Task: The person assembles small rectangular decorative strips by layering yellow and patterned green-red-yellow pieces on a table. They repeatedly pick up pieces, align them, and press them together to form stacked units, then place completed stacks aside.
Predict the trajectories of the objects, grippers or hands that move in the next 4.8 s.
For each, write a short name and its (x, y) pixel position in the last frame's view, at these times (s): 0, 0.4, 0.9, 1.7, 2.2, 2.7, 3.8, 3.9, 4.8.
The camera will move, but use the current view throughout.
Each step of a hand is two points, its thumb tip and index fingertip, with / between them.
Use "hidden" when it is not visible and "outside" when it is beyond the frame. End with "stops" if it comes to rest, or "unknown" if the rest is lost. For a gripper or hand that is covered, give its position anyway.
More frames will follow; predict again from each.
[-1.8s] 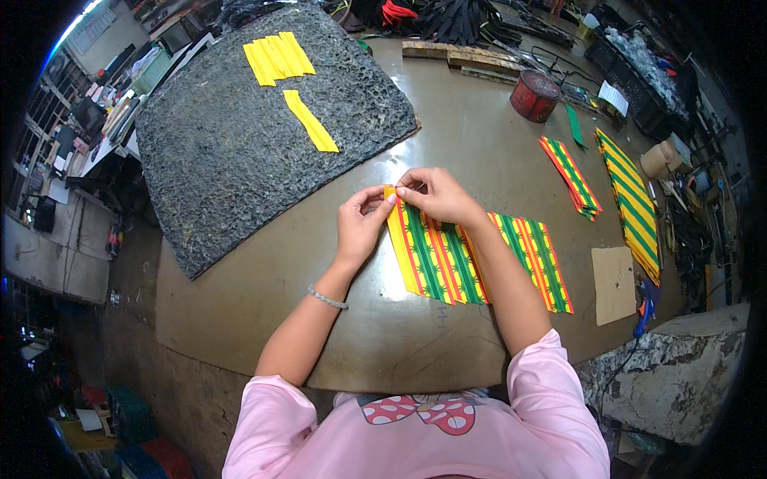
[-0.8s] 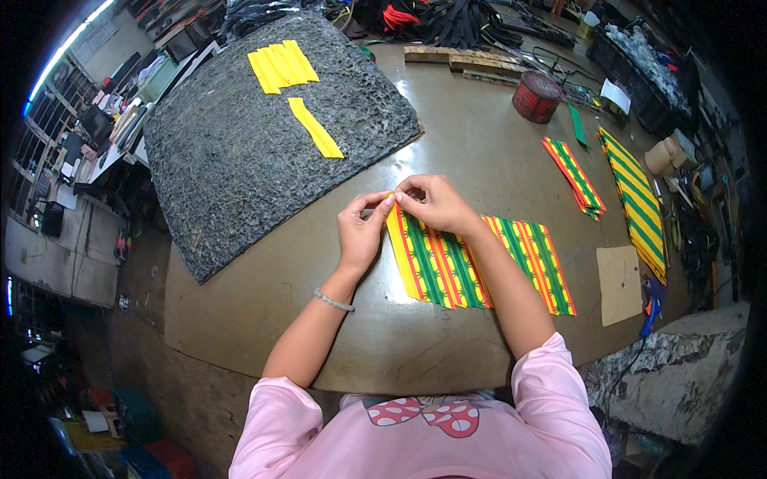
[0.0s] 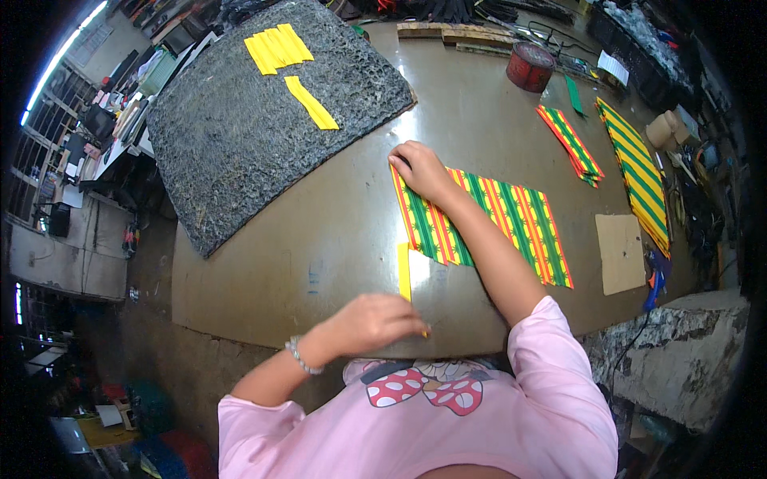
green-red-yellow patterned sheet: (482, 225) (490, 225) (490, 225) (490, 225) (450, 276) (480, 297) (482, 321) stops
narrow yellow strip: (405, 278) (407, 292) (390, 356) (571, 188) (497, 167) (458, 171) (478, 272) stops
left hand: (407, 330)/(423, 322) (416, 352)/(430, 343) (385, 343)/(392, 339) (571, 145)/(563, 128) (432, 286)/(423, 251) (466, 298)/(455, 264) (451, 285)/(459, 273) (447, 290)/(455, 278) (451, 290)/(452, 279)
right hand: (390, 159)/(393, 159) (372, 191)/(368, 150) (374, 236)/(366, 204) (572, 200)/(561, 194) (509, 180)/(503, 171) (475, 188)/(471, 173) (480, 279)/(487, 278) stops

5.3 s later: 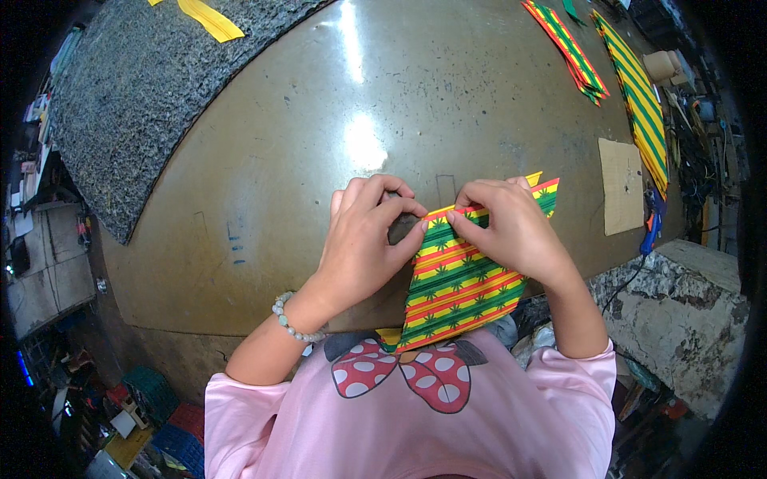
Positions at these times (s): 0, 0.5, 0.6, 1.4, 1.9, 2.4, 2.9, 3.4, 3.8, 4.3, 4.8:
green-red-yellow patterned sheet: (463, 278) (465, 281) (465, 275) (471, 272) (473, 271) (482, 261) (481, 260) (481, 266) stops
narrow yellow strip: (451, 208) (456, 207) (468, 200) (465, 198) (461, 196) (476, 189) (473, 189) (485, 178) (492, 173) (489, 174) hidden
left hand: (418, 230)/(415, 215) (420, 225)/(415, 216) (418, 225)/(420, 215) (411, 236)/(442, 216) (418, 238)/(444, 208) (457, 252)/(468, 207) (458, 251)/(468, 207) (470, 220)/(486, 181) (466, 218)/(486, 182) (464, 220)/(486, 182) (489, 201)/(500, 177)
right hand: (454, 218)/(469, 214) (456, 218)/(478, 208) (474, 216)/(497, 205) (482, 202)/(495, 194) (474, 197)/(488, 191) (513, 186)/(519, 179) (505, 177)/(515, 174) (497, 176)/(512, 169) (522, 166)/(527, 164) (518, 166)/(527, 165) (522, 159)/(537, 156)

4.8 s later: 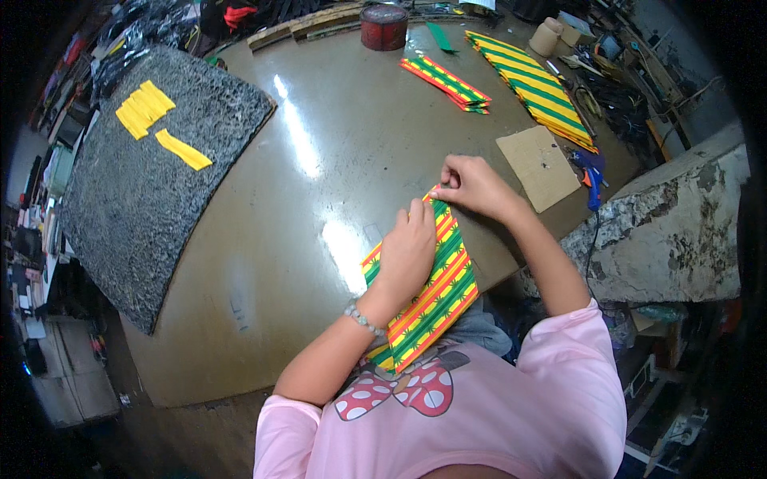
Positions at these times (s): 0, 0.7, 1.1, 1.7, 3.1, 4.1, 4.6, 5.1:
green-red-yellow patterned sheet: (431, 285) (426, 280) (445, 292) (578, 107) (528, 81) (534, 84) stops
stack of patterned strips: (448, 84) (448, 84) (448, 84) (448, 84) (448, 84) (403, 145) (375, 175) (370, 170)
left hand: (423, 232)/(423, 210) (401, 229)/(385, 223) (411, 267)/(399, 258) (354, 239)/(358, 221) (338, 241)/(344, 232) (352, 241)/(356, 229) (159, 136)/(158, 129) (154, 120)/(152, 116)
right hand: (437, 189)/(450, 181) (443, 207)/(424, 181) (466, 237)/(455, 232) (607, 36)/(592, 32) (564, 131)/(552, 116) (411, 161)/(415, 139) (404, 184)/(404, 158) (410, 191)/(407, 162)

